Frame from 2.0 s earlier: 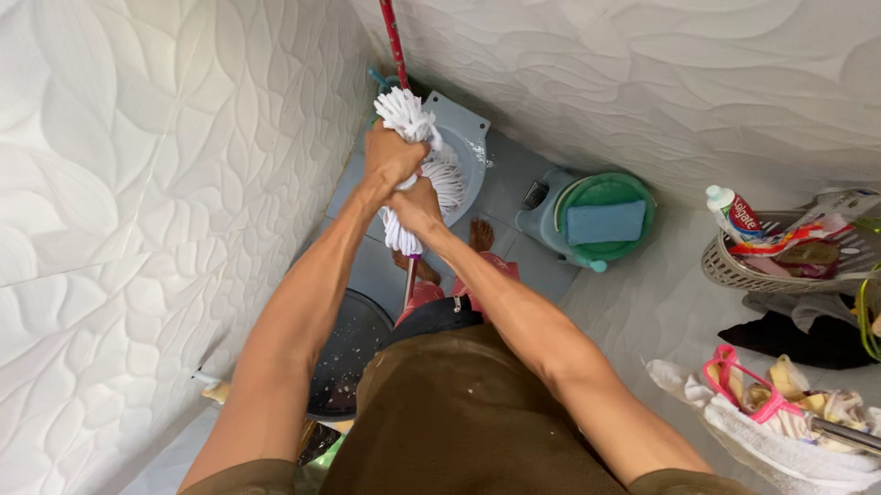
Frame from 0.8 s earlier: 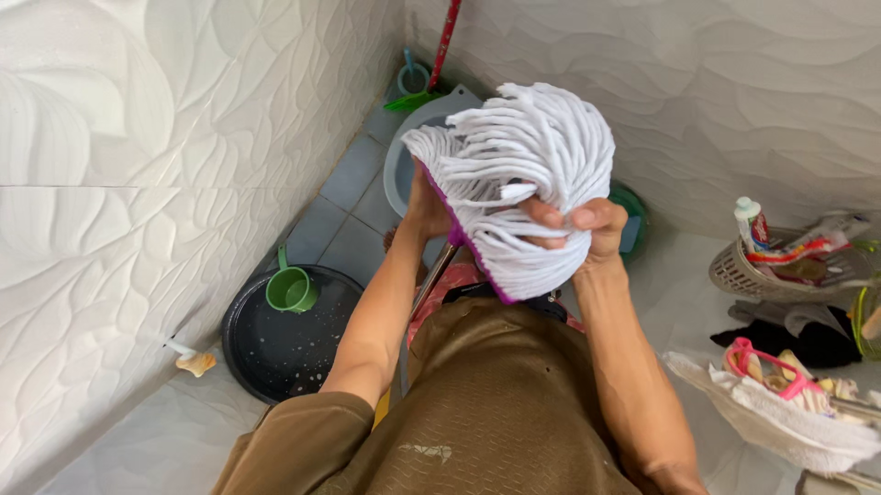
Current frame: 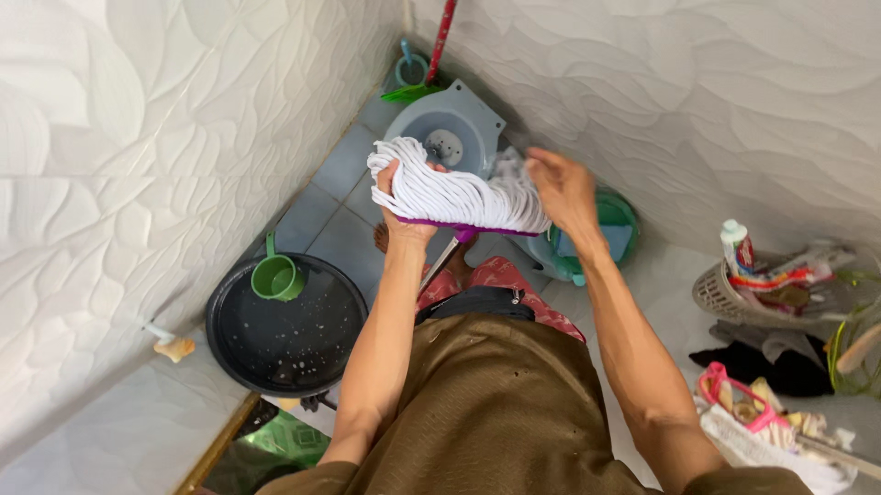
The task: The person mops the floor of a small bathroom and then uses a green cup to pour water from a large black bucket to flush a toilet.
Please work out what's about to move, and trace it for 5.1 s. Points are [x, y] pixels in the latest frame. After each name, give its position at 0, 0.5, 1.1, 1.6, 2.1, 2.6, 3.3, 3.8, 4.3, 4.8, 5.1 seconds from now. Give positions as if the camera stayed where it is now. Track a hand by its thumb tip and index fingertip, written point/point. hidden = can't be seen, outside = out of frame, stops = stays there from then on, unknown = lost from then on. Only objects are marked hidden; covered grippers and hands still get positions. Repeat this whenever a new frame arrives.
white string mop with purple grip and metal handle: [465, 209] [465, 220] [465, 215] [486, 234] [466, 208] [442, 191] [467, 208] [456, 216] [420, 198] [458, 212] [462, 233]
left hand: [389, 162]/[416, 157] [387, 179]/[421, 169] [448, 75]/[452, 78] [427, 187]/[470, 190] [437, 83]/[440, 88] [439, 82]/[416, 71] [373, 172]/[444, 136] [456, 113]/[448, 96] [428, 88]/[418, 77] [344, 87]/[417, 82] [399, 88]/[458, 78]
right hand: [531, 167]/[529, 156] [449, 157]/[429, 190] [452, 169]/[423, 173] [490, 189]/[432, 191] [437, 192]/[433, 191] [419, 155]/[429, 142] [463, 160]/[446, 164] [431, 178]/[422, 169] [384, 154]/[422, 150] [445, 171]/[442, 148] [463, 189]/[440, 180]

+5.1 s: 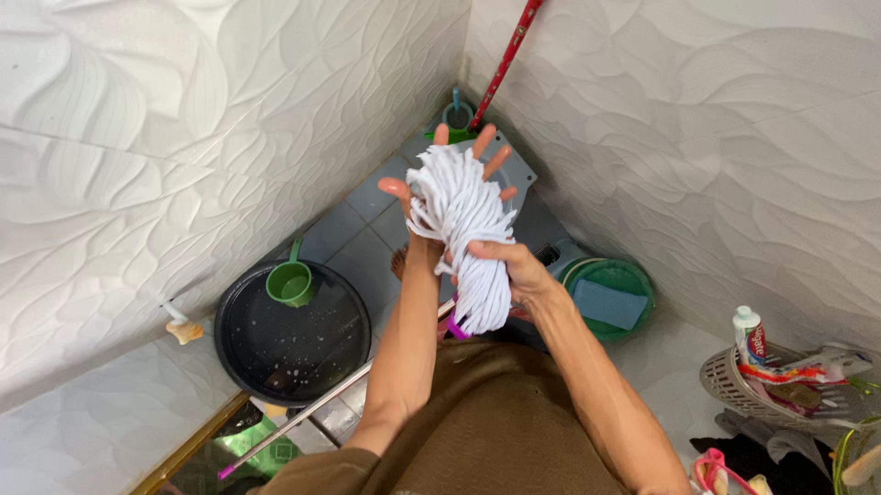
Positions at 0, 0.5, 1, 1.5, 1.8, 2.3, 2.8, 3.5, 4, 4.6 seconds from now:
white string mop with purple grip and metal handle: [478, 292] [441, 280] [437, 290] [420, 282] [381, 291] [354, 318] [350, 313] [368, 282] [327, 307] [253, 372]
left hand: [416, 161]/[469, 150] [465, 188]/[454, 174] [339, 188]/[369, 194] [352, 305]/[381, 302] [271, 344]/[289, 350] [261, 382]/[279, 380] [186, 431]/[213, 424] [247, 396]/[258, 394] [85, 467]/[147, 452] [130, 436]/[162, 441]
right hand: [478, 251]/[455, 241] [409, 235]/[415, 230] [393, 243]/[434, 202] [391, 172]/[368, 190] [333, 205]/[325, 229] [320, 387]/[257, 374] [329, 333]/[337, 313] [317, 309]/[333, 299] [319, 308]/[321, 293] [225, 397]/[214, 374]

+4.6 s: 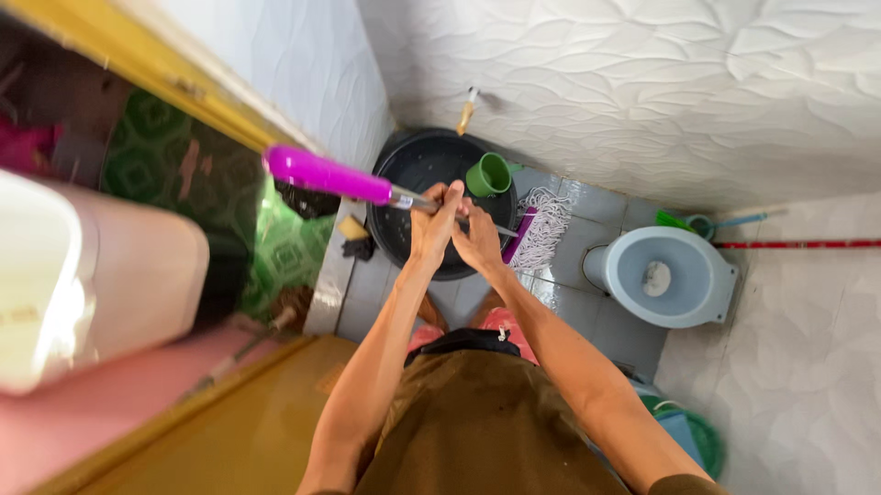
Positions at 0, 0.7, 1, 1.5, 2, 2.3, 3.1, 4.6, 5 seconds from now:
white string mop with purple grip and metal handle: [523, 235] [523, 229] [502, 258] [549, 248] [647, 192] [584, 209] [669, 390] [535, 450] [553, 416]
left hand: [457, 184]/[455, 206] [446, 160]/[426, 192] [454, 175]/[428, 198] [453, 89]/[426, 130] [482, 119]/[469, 161] [476, 36]/[454, 96] [599, 267]/[571, 286] [552, 274]/[519, 284] [628, 251]/[579, 261]
right hand: [450, 225]/[460, 206] [435, 199]/[445, 202] [434, 216]/[440, 214] [459, 204]/[462, 205] [497, 190]/[504, 191] [467, 172]/[473, 163] [547, 317]/[558, 310] [470, 326]/[476, 328] [503, 298]/[510, 296]

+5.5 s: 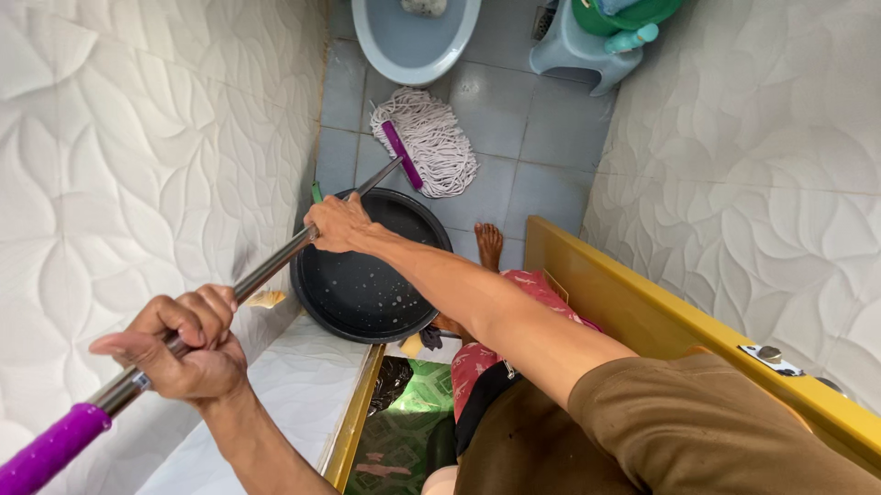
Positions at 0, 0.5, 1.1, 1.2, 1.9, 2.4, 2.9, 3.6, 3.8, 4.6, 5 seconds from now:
white string mop with purple grip and metal handle: [405, 154] [598, 158] [440, 157] [377, 172] [406, 203] [562, 239] [471, 365] [486, 370] [499, 294] [486, 407] [517, 372]
left hand: [92, 355]/[190, 356] [334, 186]/[374, 225] [149, 284]/[238, 310] [89, 346]/[199, 355] [158, 321]/[234, 321] [339, 299]/[372, 319] outside outside outside outside outside/[434, 487]
right hand: [322, 240]/[318, 238] [460, 211]/[460, 198] [347, 214]/[357, 210] [301, 229]/[320, 228] [332, 232]/[346, 233] [461, 250]/[460, 240] [395, 351]/[389, 343] [423, 353]/[419, 356] [462, 307]/[455, 300] [415, 384]/[423, 375] [456, 340]/[464, 332]

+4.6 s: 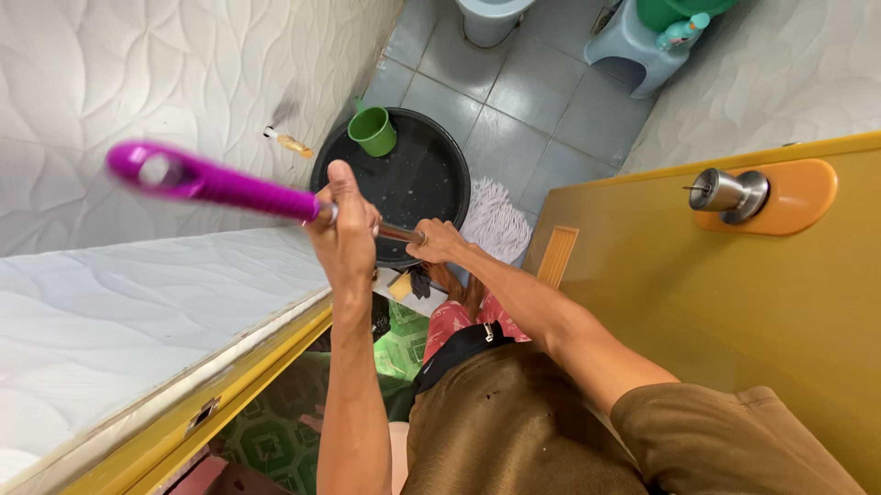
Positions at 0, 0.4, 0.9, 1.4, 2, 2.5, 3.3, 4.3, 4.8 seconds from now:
white string mop with purple grip and metal handle: [489, 231] [529, 206] [636, 120] [625, 138] [604, 146] [586, 156] [575, 190] [592, 172] [631, 123]
yellow door with metal knob: [716, 289] [716, 289] [716, 289] [716, 289] [730, 290] [774, 288] stops
left hand: [338, 162]/[356, 219] [426, 162]/[440, 196] [508, 223]/[519, 225] [511, 127]/[515, 154] [525, 85]/[519, 120] [508, 93]/[510, 124] [500, 62]/[486, 101] [493, 114]/[488, 135] [525, 83]/[518, 111]
right hand: [413, 245]/[423, 245] [466, 216]/[475, 215] [546, 200]/[547, 182] [537, 162]/[545, 138] [578, 191]/[594, 168] [585, 194]/[595, 169] [496, 154]/[506, 160] [525, 156]/[529, 157] [547, 139]/[553, 134]

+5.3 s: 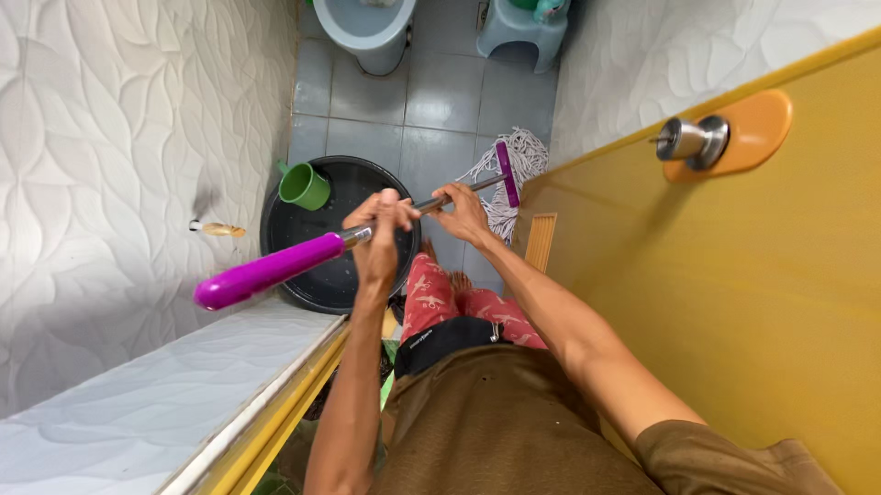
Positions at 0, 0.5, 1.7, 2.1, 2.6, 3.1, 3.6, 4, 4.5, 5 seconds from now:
white string mop with purple grip and metal handle: [507, 175] [450, 159] [526, 26] outside outside outside outside outside [280, 65] outside
left hand: [387, 191]/[403, 221] [244, 115]/[277, 175] outside/[340, 23] outside outside outside outside outside/[350, 24] [249, 136]/[306, 159] [240, 110]/[289, 107]
right hand: [430, 212]/[436, 195] [365, 169]/[373, 169] [428, 109]/[425, 103] [427, 67]/[423, 57] [325, 78]/[324, 76] [360, 20]/[349, 17] [402, 9]/[389, 13] [377, 49]/[382, 44] [340, 170]/[328, 171] [323, 120]/[315, 128]

